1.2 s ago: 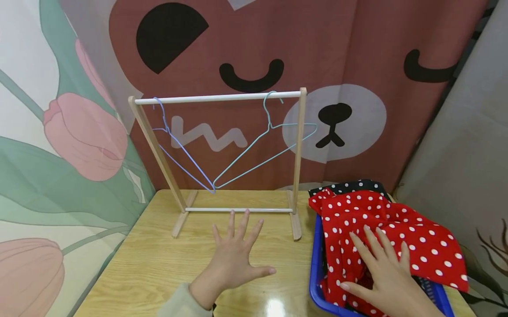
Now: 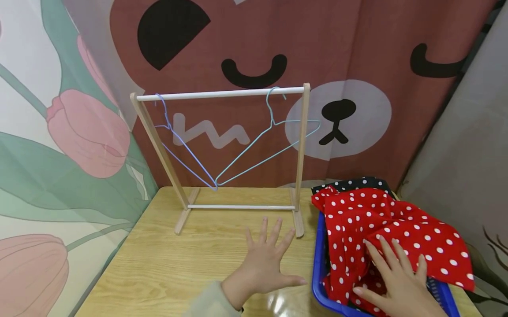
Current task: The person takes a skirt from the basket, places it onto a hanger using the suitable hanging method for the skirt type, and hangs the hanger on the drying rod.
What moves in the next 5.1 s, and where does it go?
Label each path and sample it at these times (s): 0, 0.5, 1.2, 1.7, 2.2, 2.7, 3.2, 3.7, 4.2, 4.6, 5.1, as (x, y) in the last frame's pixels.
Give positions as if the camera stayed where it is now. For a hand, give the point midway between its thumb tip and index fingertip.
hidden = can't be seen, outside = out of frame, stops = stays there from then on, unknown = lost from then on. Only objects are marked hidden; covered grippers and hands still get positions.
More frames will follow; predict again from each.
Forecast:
red polka-dot skirt: (381, 231) (381, 231) (381, 231) (381, 231) (381, 231) (378, 237) (377, 236) (380, 238) (383, 240) (381, 240) (375, 239)
left hand: (302, 254) (321, 255) unknown
right hand: (366, 268) (377, 272) (389, 275) (393, 276) (391, 274) (395, 275) (390, 273) (397, 273) (407, 274) (408, 271) (403, 267)

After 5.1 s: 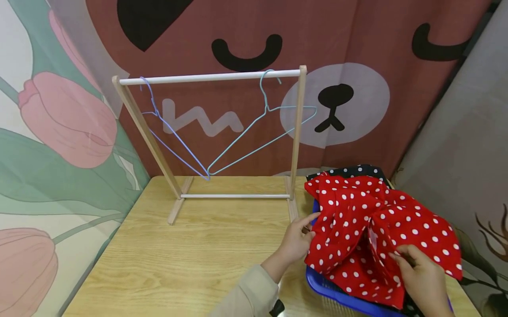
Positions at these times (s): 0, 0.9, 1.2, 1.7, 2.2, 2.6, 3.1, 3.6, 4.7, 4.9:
red polka-dot skirt: (373, 231) (369, 233) (366, 234) (362, 233) (356, 231) (351, 231) (343, 231) (337, 232) (326, 230) (320, 230)
left hand: (320, 224) (305, 216) (301, 217) (294, 212) (286, 211) (280, 209) (270, 205) (265, 204) (252, 203) (249, 202)
right hand: (396, 254) (396, 252) (395, 250) (397, 250) (394, 248) (393, 248) (388, 245) (383, 241) (367, 238) (356, 233)

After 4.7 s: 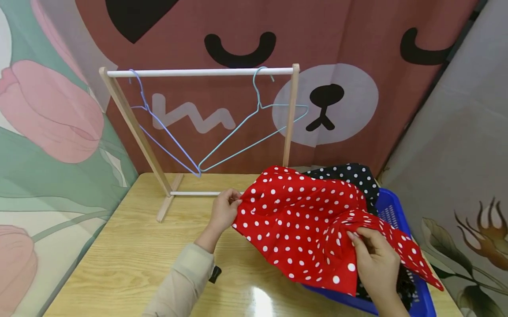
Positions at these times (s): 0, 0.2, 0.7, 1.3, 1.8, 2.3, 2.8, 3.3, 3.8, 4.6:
red polka-dot skirt: (316, 226) (310, 226) (305, 224) (294, 222) (285, 226) (283, 234) (284, 236) (283, 235) stops
left hand: (243, 200) (240, 199) (234, 194) (222, 186) (212, 185) (212, 192) (212, 194) (211, 190) (205, 182) (200, 187)
right hand: (355, 234) (345, 229) (347, 224) (340, 224) (324, 235) (327, 242) (346, 248) (345, 247) (322, 245) (275, 257)

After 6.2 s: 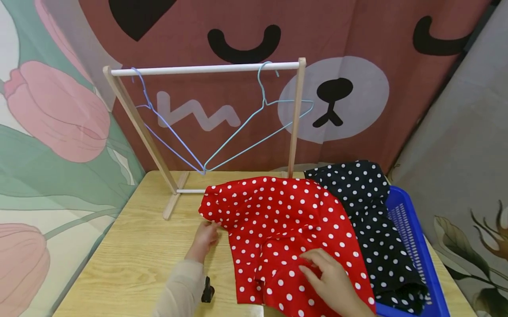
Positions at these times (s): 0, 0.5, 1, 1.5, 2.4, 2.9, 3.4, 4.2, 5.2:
red polka-dot skirt: (289, 240) (289, 240) (289, 241) (289, 242) (275, 243) (261, 242) (251, 242) (246, 242) (243, 242)
left hand: (219, 222) (232, 239) (238, 246) (239, 247) (218, 232) (205, 224) (197, 221) (191, 221) (189, 224)
right hand: (300, 265) (342, 251) (359, 251) (359, 250) (343, 240) (320, 241) (302, 244) (291, 244) (286, 255)

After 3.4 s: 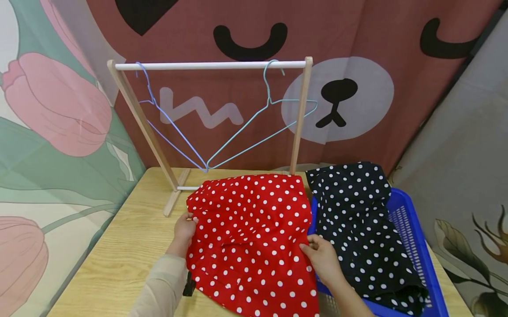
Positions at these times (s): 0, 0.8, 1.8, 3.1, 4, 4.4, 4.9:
red polka-dot skirt: (252, 241) (247, 241) (243, 241) (241, 230) stops
purple wire hanger: (167, 126) (167, 126) (167, 126) (167, 126) (167, 126) (167, 126) (164, 109)
left hand: (197, 219) (192, 219) (189, 222) (190, 196) (186, 147) (190, 136) (188, 127)
right hand: (304, 244) (293, 244) (287, 255) (266, 254) (229, 257) (217, 262) (212, 262)

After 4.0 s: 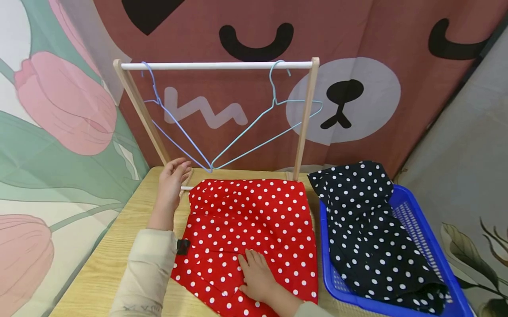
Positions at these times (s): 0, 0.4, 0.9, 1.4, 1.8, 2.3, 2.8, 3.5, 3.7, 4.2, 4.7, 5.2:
purple wire hanger: (172, 126) (172, 126) (171, 125) (171, 122) (169, 116) (169, 128) (169, 148) (179, 180) (178, 188) (174, 201) (175, 213) (176, 216)
left hand: (187, 161) (191, 150) (189, 140) (185, 136) (183, 135) (179, 152) (175, 174) (178, 209) (177, 214) (173, 227) (171, 236) (168, 239)
right hand: (241, 274) (229, 281) (224, 282) (224, 278) (225, 277) (227, 272) (229, 268) (231, 266) (231, 266) (232, 264) (234, 261) (235, 260)

